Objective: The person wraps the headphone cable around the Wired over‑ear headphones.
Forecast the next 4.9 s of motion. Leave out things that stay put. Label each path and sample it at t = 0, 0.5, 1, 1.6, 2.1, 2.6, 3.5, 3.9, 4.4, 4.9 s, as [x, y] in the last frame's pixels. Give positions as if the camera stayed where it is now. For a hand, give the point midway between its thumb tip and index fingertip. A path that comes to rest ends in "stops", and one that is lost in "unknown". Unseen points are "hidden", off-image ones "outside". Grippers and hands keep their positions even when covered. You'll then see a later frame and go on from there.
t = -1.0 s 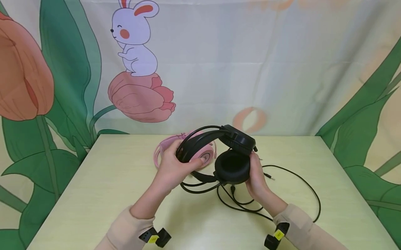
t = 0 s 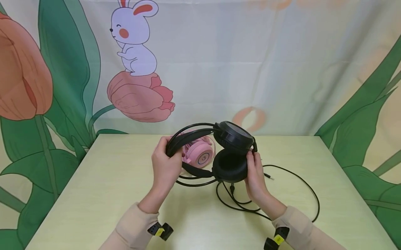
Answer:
black wired over-ear headphones: [214, 153] [209, 152] [204, 151] [203, 150] [203, 149] [202, 153] [201, 159] [199, 159] stops
left hand: [177, 141] [172, 141] [166, 145] [164, 146] [164, 146] [163, 149] [165, 151] [164, 152] [163, 153] [165, 150]
right hand: [237, 148] [234, 148] [237, 146] [227, 154] unknown

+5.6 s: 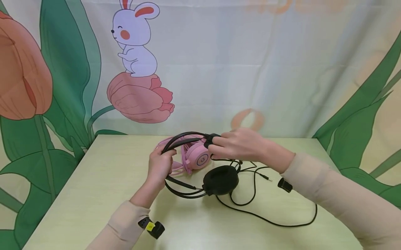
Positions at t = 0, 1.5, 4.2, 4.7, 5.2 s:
black wired over-ear headphones: [202, 167] [209, 178] [198, 141] [191, 139] [186, 140]
left hand: [174, 148] [177, 157] [164, 144] [159, 144] [153, 145]
right hand: [209, 148] [215, 133] [205, 159] [204, 166] [206, 172]

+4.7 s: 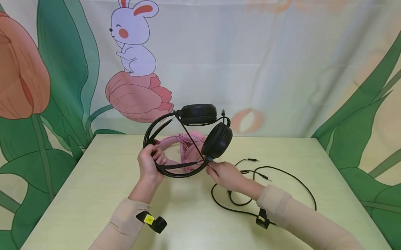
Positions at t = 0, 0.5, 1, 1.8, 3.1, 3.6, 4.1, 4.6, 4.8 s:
black wired over-ear headphones: [190, 139] [185, 140] [178, 138] [172, 141] [187, 155] [197, 167] [202, 168] [206, 173] [206, 173]
left hand: [158, 143] [152, 145] [146, 145] [142, 141] [157, 145] [169, 149] [172, 152] [176, 155] [176, 156]
right hand: [203, 165] [205, 172] [206, 178] [207, 171] [215, 131] [215, 125] [223, 120] stops

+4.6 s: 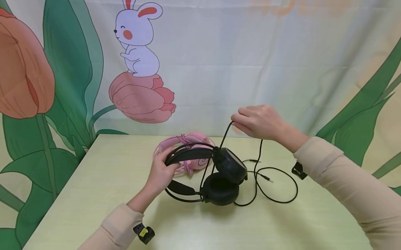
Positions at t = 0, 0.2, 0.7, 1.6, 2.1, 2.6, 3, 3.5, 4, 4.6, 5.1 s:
black wired over-ear headphones: [208, 174] [208, 173] [213, 180] [217, 180] [216, 175] [212, 162] [210, 151] [200, 142] [191, 142] [187, 142] [181, 137]
left hand: [178, 155] [179, 156] [182, 160] [178, 162] [177, 159] [172, 151] [170, 146] [165, 141] [159, 141] [154, 143] [149, 142]
right hand: [227, 122] [227, 121] [227, 124] [216, 137] [218, 144] [217, 144] [209, 147] [208, 159] [202, 164] [204, 170] [211, 177]

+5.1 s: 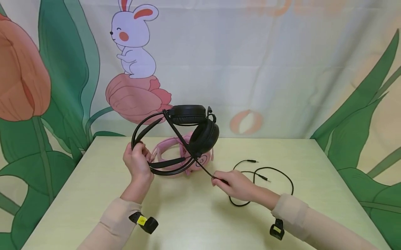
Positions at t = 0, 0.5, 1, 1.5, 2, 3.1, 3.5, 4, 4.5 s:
black wired over-ear headphones: [178, 138] [171, 134] [163, 131] [157, 133] [167, 135] [190, 148] [196, 158] [203, 164] [206, 168]
left hand: [146, 143] [140, 139] [132, 137] [128, 138] [136, 135] [158, 140] [166, 145] [172, 147] [174, 152]
right hand: [208, 177] [215, 180] [219, 178] [225, 168] [225, 151] [216, 118] [217, 121] [218, 124] [221, 125]

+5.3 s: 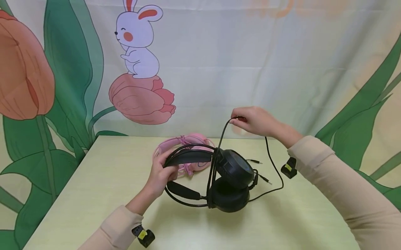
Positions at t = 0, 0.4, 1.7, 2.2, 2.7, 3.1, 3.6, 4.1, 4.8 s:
black wired over-ear headphones: [212, 177] [214, 180] [212, 167] [206, 157] [199, 149] [191, 148] [188, 148] [189, 150] [185, 151]
left hand: [178, 158] [177, 162] [174, 156] [169, 151] [163, 148] [159, 148] [157, 149] [156, 150] [154, 151]
right hand: [225, 124] [226, 124] [231, 149] [215, 144] unknown

